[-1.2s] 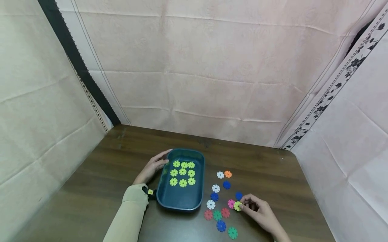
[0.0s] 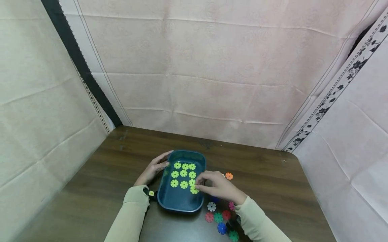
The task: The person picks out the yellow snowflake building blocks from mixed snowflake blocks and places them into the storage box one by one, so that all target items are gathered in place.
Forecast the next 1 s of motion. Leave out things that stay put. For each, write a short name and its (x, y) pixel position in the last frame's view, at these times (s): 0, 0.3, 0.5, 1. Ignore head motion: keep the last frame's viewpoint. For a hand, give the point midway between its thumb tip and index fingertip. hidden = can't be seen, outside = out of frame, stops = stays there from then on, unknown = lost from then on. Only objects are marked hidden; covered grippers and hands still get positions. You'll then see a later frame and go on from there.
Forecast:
yellow snowflake block: (195, 190) (183, 193) (183, 191) (181, 195)
right hand: (194, 188) (182, 190) stops

